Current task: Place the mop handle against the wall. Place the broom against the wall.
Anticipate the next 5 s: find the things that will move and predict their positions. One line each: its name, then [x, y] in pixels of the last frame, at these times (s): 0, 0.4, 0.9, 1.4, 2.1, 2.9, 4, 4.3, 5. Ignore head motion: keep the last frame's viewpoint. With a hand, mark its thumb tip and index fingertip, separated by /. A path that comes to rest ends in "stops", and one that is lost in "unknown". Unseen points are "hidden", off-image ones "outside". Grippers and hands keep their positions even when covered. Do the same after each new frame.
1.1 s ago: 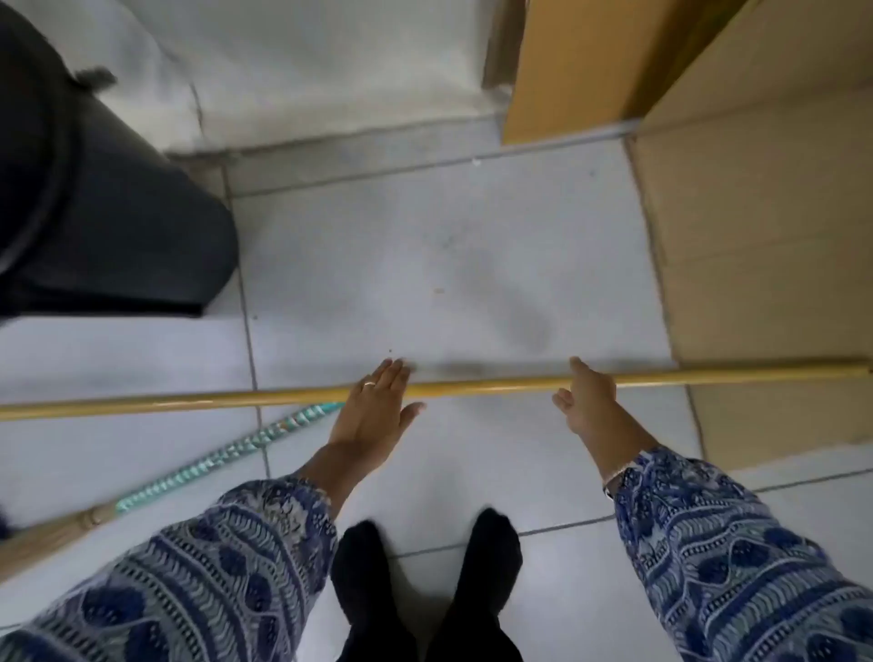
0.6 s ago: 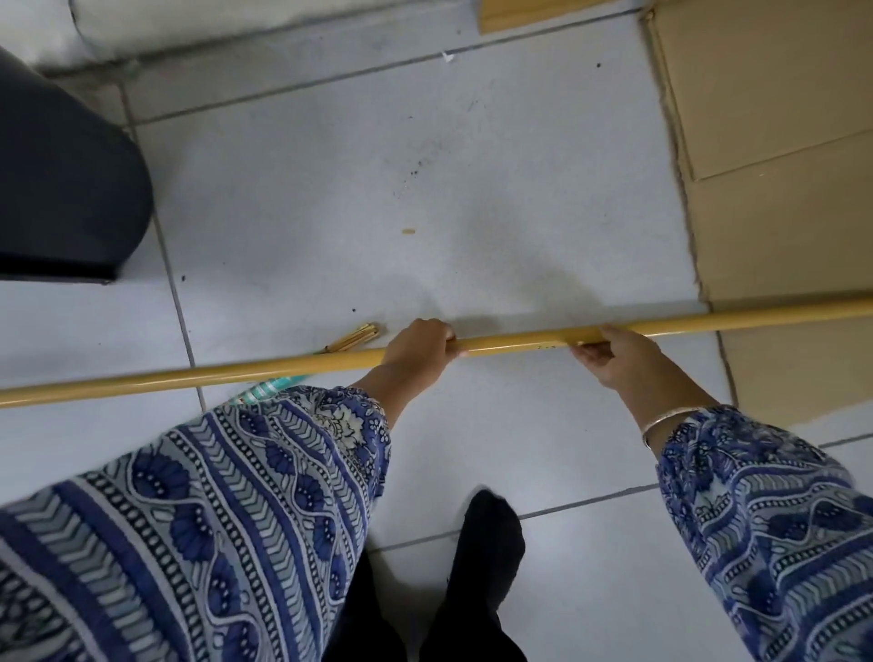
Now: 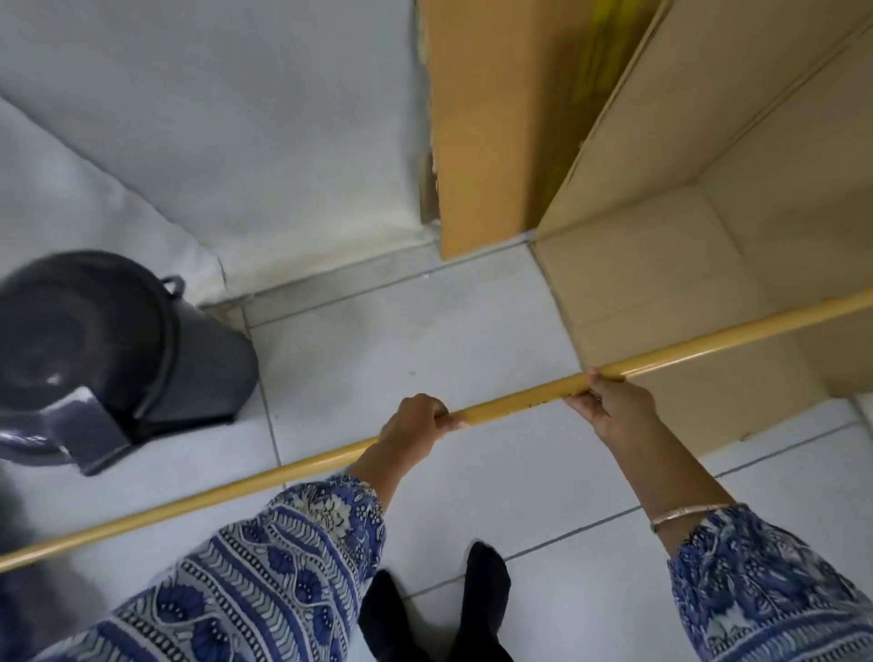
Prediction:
blue flat mop with yellow handle: [467, 416] outside hidden hidden hidden hidden hidden hidden outside
left hand: [470, 414]/[451, 432] [691, 14]/[609, 181] unknown

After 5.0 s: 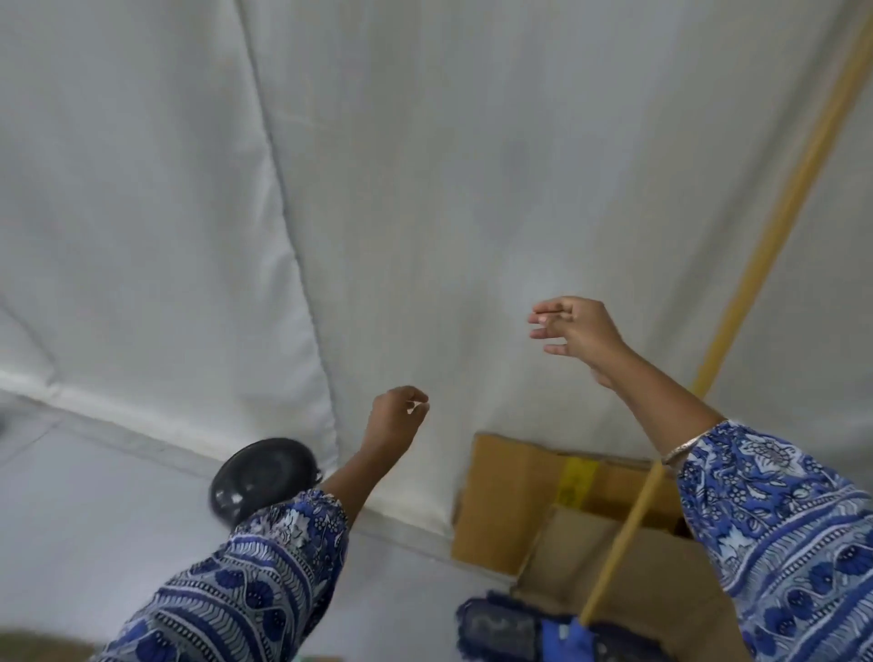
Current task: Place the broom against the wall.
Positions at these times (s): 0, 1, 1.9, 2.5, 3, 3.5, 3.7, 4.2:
straw broom with green wrapped handle: [55, 650] [55, 650] [221, 603] [362, 495] [627, 595] [779, 602] [792, 601] [801, 580]
left hand: [416, 404]/[417, 403] [214, 593]/[217, 587] [234, 637]/[237, 635] [377, 535]/[376, 526] [627, 616]/[616, 608] [774, 624]/[766, 616] [780, 627]/[768, 618] [772, 598]/[762, 589]
right hand: [535, 322]/[527, 315] [317, 581]/[313, 575] [309, 619]/[313, 634] [448, 477]/[447, 482] [703, 514]/[702, 513] [840, 525]/[840, 526] [836, 532]/[835, 530] [818, 520]/[816, 515]

